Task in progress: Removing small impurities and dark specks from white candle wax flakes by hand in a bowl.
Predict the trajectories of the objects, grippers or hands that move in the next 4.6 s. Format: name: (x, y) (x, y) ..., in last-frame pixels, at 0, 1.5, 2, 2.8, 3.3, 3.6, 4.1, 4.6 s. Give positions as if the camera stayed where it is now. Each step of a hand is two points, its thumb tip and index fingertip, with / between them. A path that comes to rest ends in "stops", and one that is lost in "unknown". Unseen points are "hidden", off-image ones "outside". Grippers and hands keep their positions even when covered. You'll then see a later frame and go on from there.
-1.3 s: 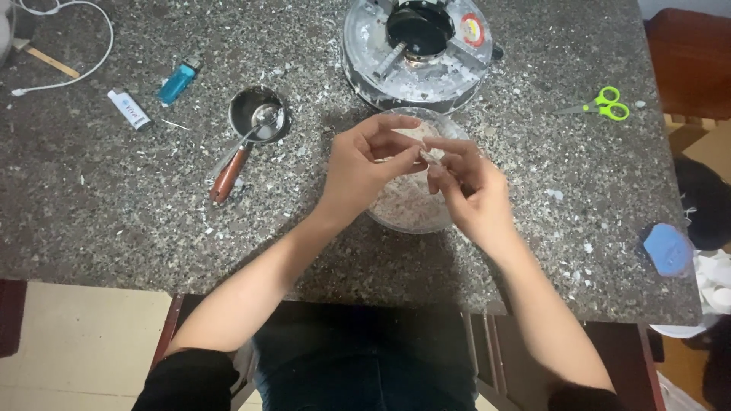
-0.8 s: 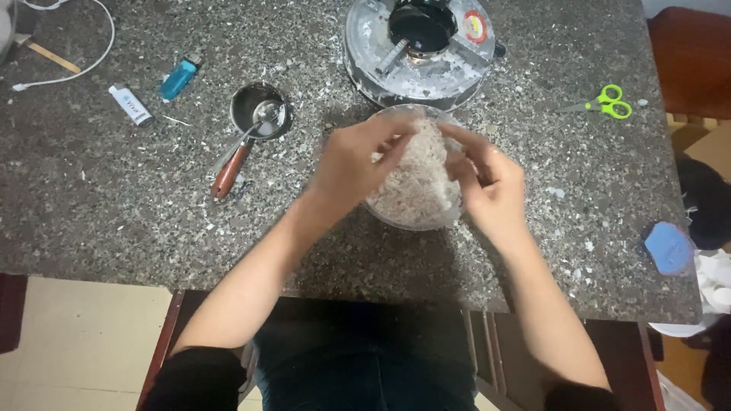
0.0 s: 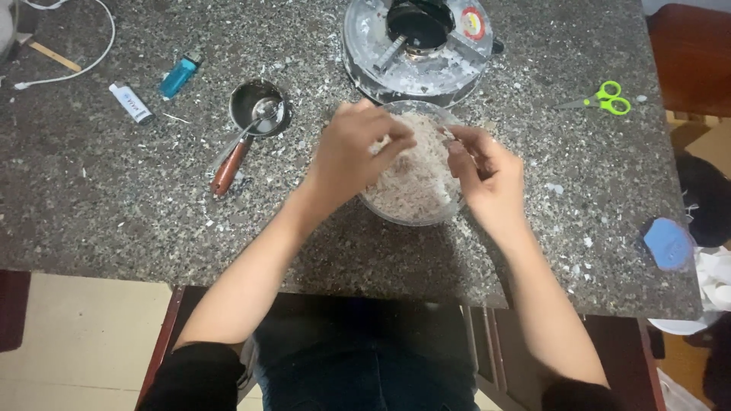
thin metal craft tool: (452, 143) (446, 158) (442, 157) stops
left hand: (416, 142)/(412, 140) (430, 151)/(423, 121) (428, 149)/(422, 122) (428, 149)/(422, 122) (428, 151)/(421, 115) (427, 155)/(417, 106) (426, 152)/(415, 95) (424, 150)/(417, 95)
right hand: (457, 148)/(448, 130) (443, 157)/(434, 140) (440, 158)/(432, 135) (439, 160)/(431, 141) (436, 160)/(430, 143) (438, 159)/(432, 143) stops

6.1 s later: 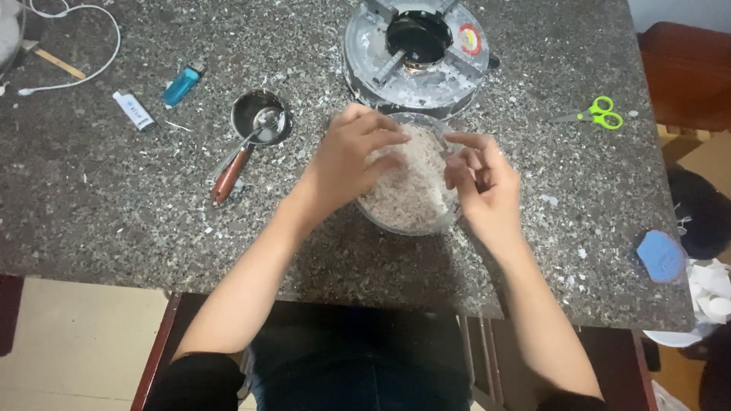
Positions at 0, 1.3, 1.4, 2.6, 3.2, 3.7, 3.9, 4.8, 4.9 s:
thin metal craft tool: (455, 154) (436, 170) (437, 170) (452, 163) (441, 169) stops
small clump of white wax flakes: hidden (418, 155) (418, 155) (439, 148) (432, 152) stops
left hand: (405, 159)/(407, 142) (420, 162)/(420, 150) (420, 164)/(420, 150) (442, 156)/(441, 145) (432, 156)/(434, 148) (427, 152)/(429, 148) (429, 157)/(432, 152) stops
right hand: (458, 162)/(452, 138) (436, 169)/(431, 151) (437, 170)/(429, 152) (449, 167)/(446, 140) (440, 169)/(438, 150) (440, 172)/(435, 146) (440, 170)/(434, 154) stops

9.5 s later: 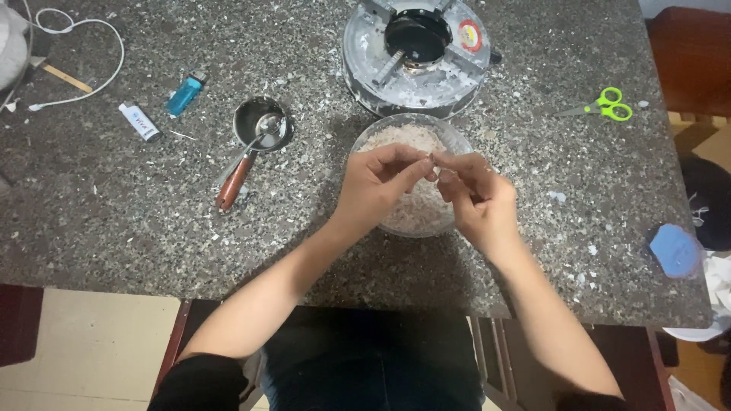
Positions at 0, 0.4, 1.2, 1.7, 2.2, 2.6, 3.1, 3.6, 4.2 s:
right hand: (442, 171)/(434, 158) (444, 176)/(435, 160) (445, 177)/(437, 161) (448, 177)/(439, 159) (448, 179)/(438, 163) (441, 181)/(432, 162) (440, 184)/(432, 167) (440, 184)/(431, 166) (440, 183)/(436, 176)

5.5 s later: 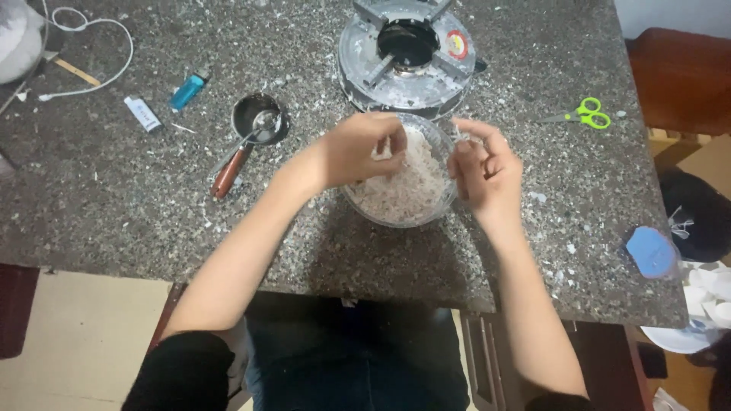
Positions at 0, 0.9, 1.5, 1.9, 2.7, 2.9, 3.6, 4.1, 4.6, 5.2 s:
thin metal craft tool: (461, 140) (417, 146) (421, 151) (420, 153) (482, 131) (492, 156) (393, 222) (433, 161) (465, 177) (486, 122)
left hand: (398, 165)/(398, 156) (405, 139)/(405, 129) (404, 139)/(407, 132) (405, 142)/(405, 135) (360, 103)/(366, 103) (359, 125)/(362, 124) (355, 138)/(358, 142) (352, 140)/(356, 145) (351, 133)/(357, 127) (399, 142)/(403, 132)
right hand: (464, 145)/(454, 121) (420, 152)/(414, 127) (423, 153)/(417, 131) (424, 157)/(415, 135) (472, 124)/(467, 123) (513, 110)/(483, 118) (388, 222)/(383, 218) (437, 158)/(436, 161) (476, 165)/(466, 176) (491, 112)/(459, 91)

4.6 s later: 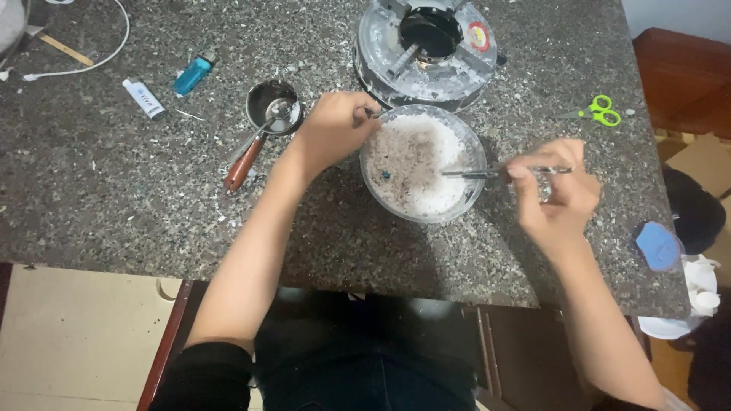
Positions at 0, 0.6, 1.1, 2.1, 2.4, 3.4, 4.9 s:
thin metal craft tool: (506, 172) (535, 117) (452, 140) (454, 147) (454, 147) (454, 150) (450, 153)
left hand: (379, 124)/(383, 118) (431, 135)/(435, 124) (442, 132)/(443, 120) (445, 140)/(439, 131) (446, 141)/(436, 137) (446, 143)/(442, 133) (441, 138)/(442, 129)
right hand: (519, 161)/(507, 172) (546, 108)/(505, 84) (452, 144)/(452, 125) (454, 146)/(454, 127) (454, 146)/(452, 126) (456, 149)/(455, 128) (453, 156)/(453, 143)

